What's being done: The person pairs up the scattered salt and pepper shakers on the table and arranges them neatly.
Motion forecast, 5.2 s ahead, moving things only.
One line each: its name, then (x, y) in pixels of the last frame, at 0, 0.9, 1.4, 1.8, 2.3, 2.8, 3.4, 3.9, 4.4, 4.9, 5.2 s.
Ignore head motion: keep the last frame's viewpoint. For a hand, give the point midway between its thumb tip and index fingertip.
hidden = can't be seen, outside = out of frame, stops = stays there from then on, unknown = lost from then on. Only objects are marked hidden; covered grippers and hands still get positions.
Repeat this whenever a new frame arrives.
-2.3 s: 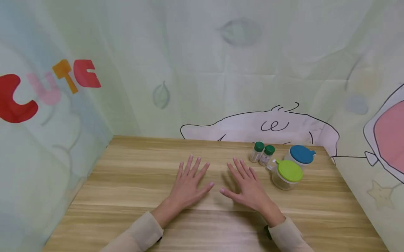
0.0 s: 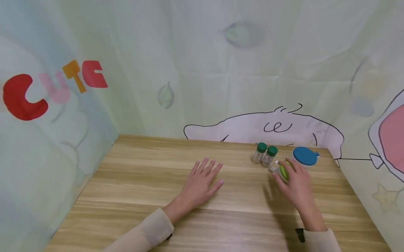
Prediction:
right hand: (268, 167) (277, 169) stops

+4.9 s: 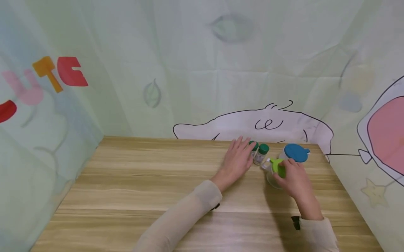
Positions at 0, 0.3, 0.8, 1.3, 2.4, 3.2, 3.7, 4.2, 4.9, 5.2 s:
small shaker with dark green cap: (253, 149) (253, 149) (253, 149) (252, 148) (253, 149) (247, 152) (241, 154) (235, 155) (221, 156) (216, 157)
left hand: (245, 149) (246, 150) (247, 149) (247, 149) (248, 147) (242, 149) (237, 151) (230, 151) (219, 152) (214, 151)

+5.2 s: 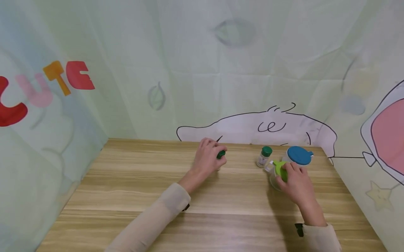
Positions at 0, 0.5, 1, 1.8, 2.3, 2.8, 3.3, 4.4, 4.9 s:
small shaker with dark green cap: (220, 158) (208, 157) (197, 157) (183, 157) (175, 158) stops
left hand: (217, 153) (206, 151) (195, 151) (180, 150) (172, 150) (170, 150) (169, 150) (168, 161) (168, 159)

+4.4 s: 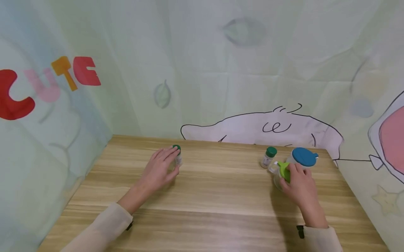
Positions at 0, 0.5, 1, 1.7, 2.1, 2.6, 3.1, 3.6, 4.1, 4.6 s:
clear jar with lime green lid: (287, 176) (287, 176) (286, 176) (287, 177) (287, 176) (288, 177) (287, 179) (277, 179) (264, 178) (251, 175)
right hand: (275, 174) (274, 172) (275, 169) (276, 168) (277, 169) (279, 170) (280, 171) (267, 170) (255, 169) (241, 167)

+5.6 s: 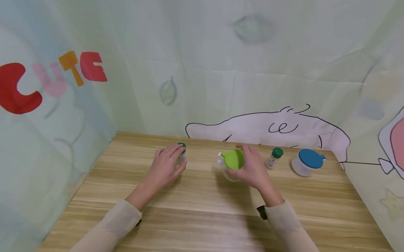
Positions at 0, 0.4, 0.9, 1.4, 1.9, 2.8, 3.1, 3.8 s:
clear jar with lime green lid: (234, 164) (224, 163) (219, 162) (212, 159) (210, 160) stops
right hand: (223, 158) (213, 156) (208, 155) (202, 150) (200, 151) (198, 153) stops

